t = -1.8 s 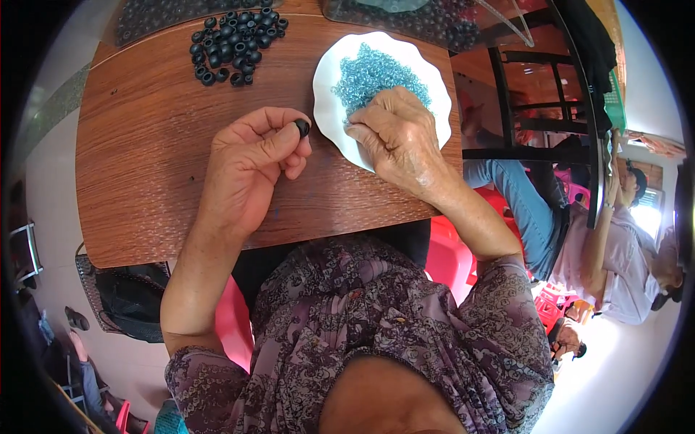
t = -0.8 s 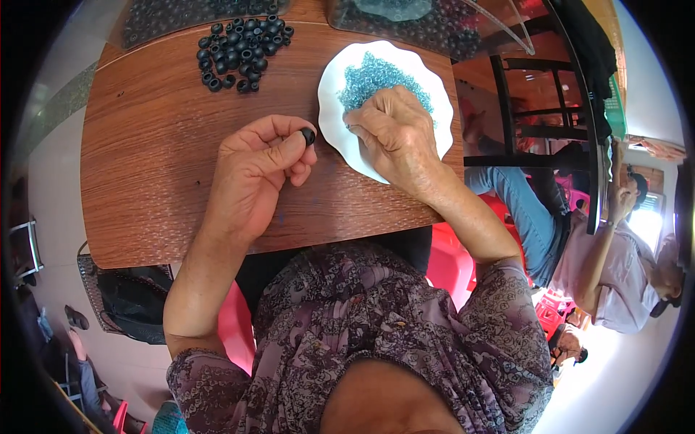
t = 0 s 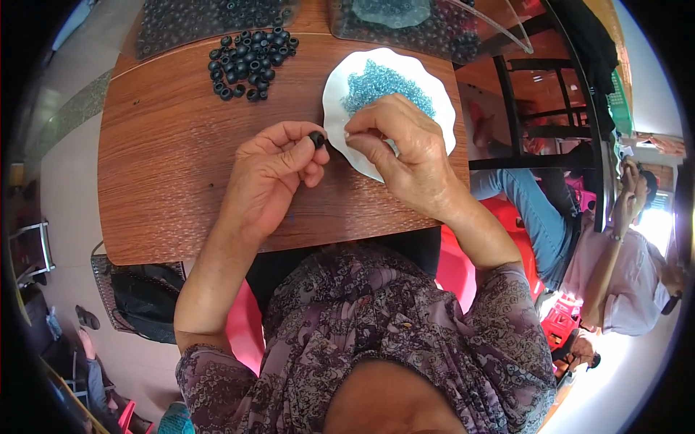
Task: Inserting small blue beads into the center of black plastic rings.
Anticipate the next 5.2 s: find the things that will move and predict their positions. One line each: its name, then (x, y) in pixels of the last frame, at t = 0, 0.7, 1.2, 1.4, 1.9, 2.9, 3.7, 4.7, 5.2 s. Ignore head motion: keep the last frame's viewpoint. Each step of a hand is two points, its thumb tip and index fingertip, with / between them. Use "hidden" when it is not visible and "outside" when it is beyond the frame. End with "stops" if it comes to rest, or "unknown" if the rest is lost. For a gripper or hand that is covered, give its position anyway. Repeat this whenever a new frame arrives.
black plastic ring: (316, 139) (336, 156) (358, 151) (345, 133) (327, 124) (337, 136) (328, 127) (370, 136) (380, 145)
small black plastic plug: hidden hidden hidden hidden hidden hidden hidden (393, 129) (396, 149)
small blue bead: (347, 135) (348, 134) (348, 134) (348, 133) (331, 124) hidden hidden hidden hidden
left hand: (309, 139)/(321, 132) (332, 157)/(338, 144) (355, 145)/(360, 143) (337, 130)/(349, 127) (319, 123)/(330, 118) (329, 139)/(337, 129) (318, 126)/(330, 120) (357, 131)/(370, 127) (368, 143)/(381, 133)
right hand: (357, 139)/(359, 130) (344, 159)/(353, 142) (365, 150)/(371, 145) (423, 66)/(419, 62) (378, 8)/(377, 12) (399, 24)/(379, 39) (413, 10)/(407, 11) (400, 141)/(394, 118) (399, 163)/(401, 138)

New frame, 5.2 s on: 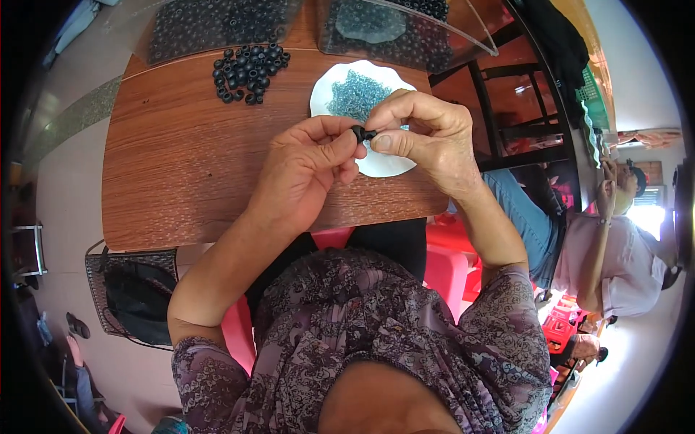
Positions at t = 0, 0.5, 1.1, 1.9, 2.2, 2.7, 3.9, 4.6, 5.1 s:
black plastic ring: (357, 133) (358, 140) (358, 155) hidden hidden hidden hidden hidden hidden
left hand: (347, 131)/(358, 125) (352, 141)/(355, 132) (354, 155)/(359, 147) outside outside (250, 111)/(250, 99) (308, 108)/(323, 109) (309, 110)/(318, 112) (305, 113)/(314, 114)
right hand: (374, 146)/(374, 125) (372, 152)/(372, 132) (365, 164)/(350, 144) (368, 135)/(353, 118) (364, 140)/(351, 133) (361, 147)/(350, 141) (329, 128)/(324, 103) (365, 118)/(361, 102) (369, 145)/(362, 137)

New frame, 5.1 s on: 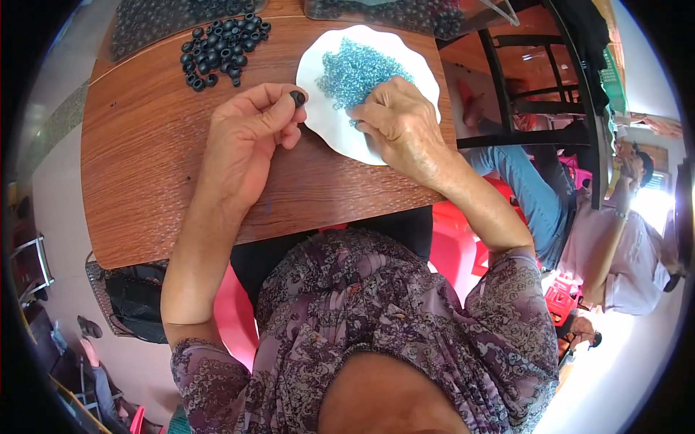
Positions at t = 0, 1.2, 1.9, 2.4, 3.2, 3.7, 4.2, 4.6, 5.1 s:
black plastic ring: (296, 99) (323, 98) (288, 86) (259, 80) (267, 79) (273, 79) (263, 79) (261, 80) (254, 77)
small clump of blue beads: (354, 123) hidden (304, 106) (296, 81) (312, 80) (290, 89) (279, 96) (277, 92) (272, 92)
left hand: (288, 96)/(301, 95) (325, 107)/(317, 92) (292, 87)/(292, 85) (261, 87)/(256, 79) (255, 69)/(250, 64) (277, 87)/(272, 75) (265, 84)/(262, 76) (264, 84)/(262, 76) (258, 79)/(255, 71)
right hand: (369, 124)/(361, 115) (338, 122)/(339, 112) (324, 107)/(315, 97) (311, 85)/(310, 72) (322, 86)/(323, 78) (298, 90)/(294, 80) (287, 103)/(282, 89) (284, 100)/(279, 86) (282, 98)/(275, 84)

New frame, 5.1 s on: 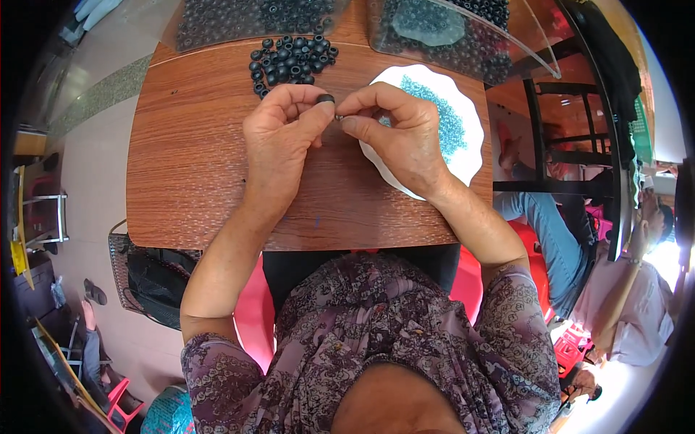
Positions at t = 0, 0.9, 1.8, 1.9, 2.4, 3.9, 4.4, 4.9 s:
left hand: (329, 103)/(325, 95) (321, 105)/(318, 98) (328, 104)/(333, 102) (333, 109)/(339, 105) (326, 106)/(325, 107) (330, 112)/(325, 117) (331, 118)/(324, 117) (330, 116)/(331, 124)
right hand: (346, 125)/(342, 110) (341, 121)/(332, 100) (347, 115)/(343, 94) (349, 116)/(342, 95) (337, 118)/(336, 93) (344, 114)/(343, 103) (346, 110)/(341, 96) (349, 115)/(343, 108)

